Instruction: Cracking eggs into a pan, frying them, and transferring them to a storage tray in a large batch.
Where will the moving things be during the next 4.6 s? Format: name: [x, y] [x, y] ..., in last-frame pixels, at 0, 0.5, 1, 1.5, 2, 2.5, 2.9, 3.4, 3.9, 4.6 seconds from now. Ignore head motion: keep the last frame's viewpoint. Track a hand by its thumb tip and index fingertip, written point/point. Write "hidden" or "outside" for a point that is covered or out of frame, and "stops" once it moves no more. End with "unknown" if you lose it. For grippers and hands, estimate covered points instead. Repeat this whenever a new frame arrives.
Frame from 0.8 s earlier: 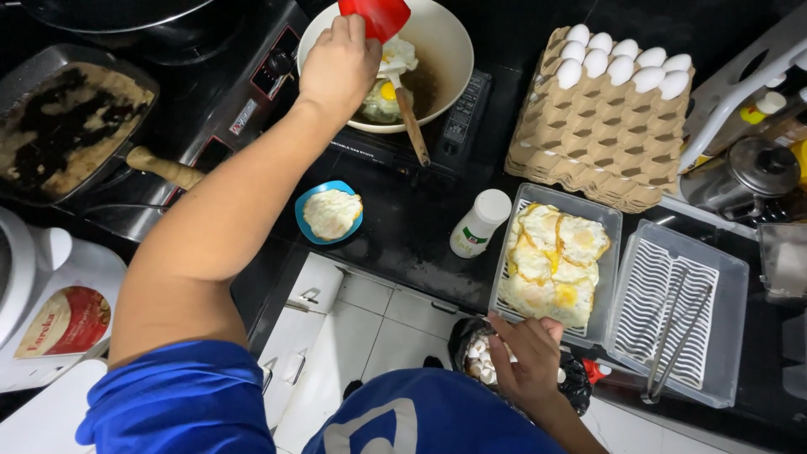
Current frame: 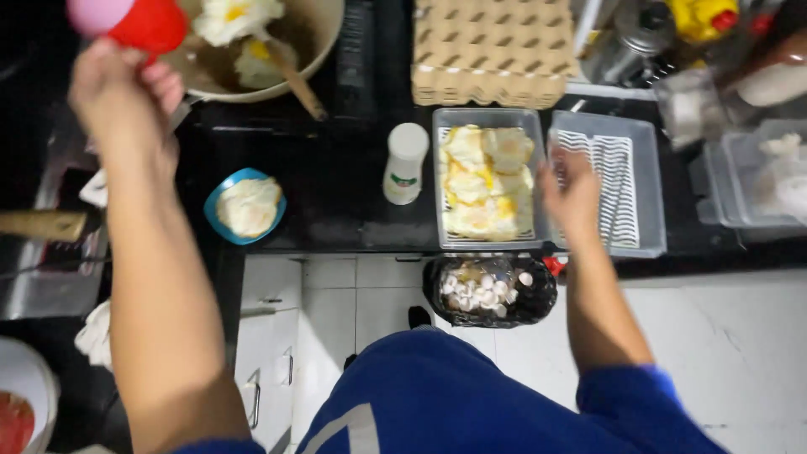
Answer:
red measuring cup: [132, 20] [330, 247] [346, 250] [341, 218] [338, 217] [340, 226] [336, 232] [331, 240] stops
white egg: outside outside outside [495, 55] [374, 236] [372, 239] [374, 239] [321, 226] [318, 217] [323, 211]
left hand: [120, 53]/[133, 57] [313, 289]/[331, 299] [337, 290]/[351, 290] [333, 250]/[340, 260] [326, 240]/[335, 245] [328, 245]/[325, 241] [318, 250]/[313, 243] [343, 221]/[340, 189] [343, 208]/[338, 176] [342, 203]/[341, 177]
right hand: [544, 163]/[547, 156] [464, 3]/outside [450, 3]/outside [499, 86]/[511, 46] [385, 231]/[396, 210] [385, 232]/[400, 214] [386, 231]/[402, 212] [339, 205]/[344, 192] [344, 204]/[338, 182] [342, 204]/[333, 183]

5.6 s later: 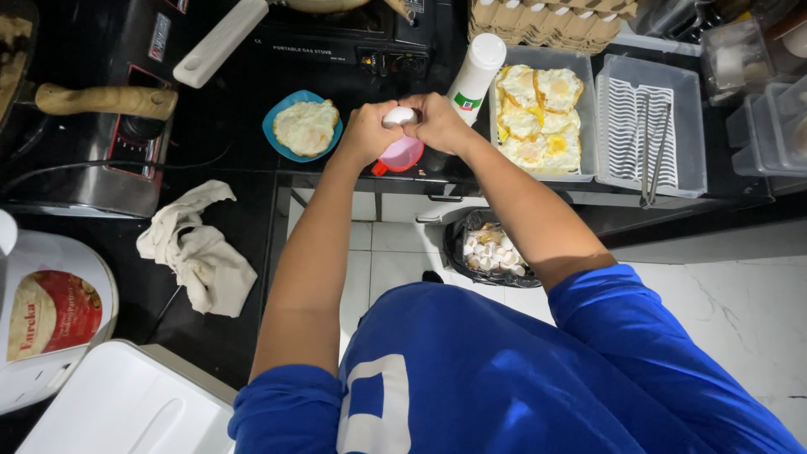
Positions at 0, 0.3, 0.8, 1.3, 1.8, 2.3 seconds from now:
left hand: [402, 129]/[402, 107] [395, 129]/[395, 108] [401, 132]/[399, 109] [385, 144]/[394, 112] [383, 130]/[402, 111] [388, 128]/[385, 89]
right hand: [401, 130]/[392, 108] [397, 133]/[388, 111] [400, 133]/[390, 113] [411, 139]/[400, 116] [425, 142]/[415, 121] [423, 137]/[426, 116]

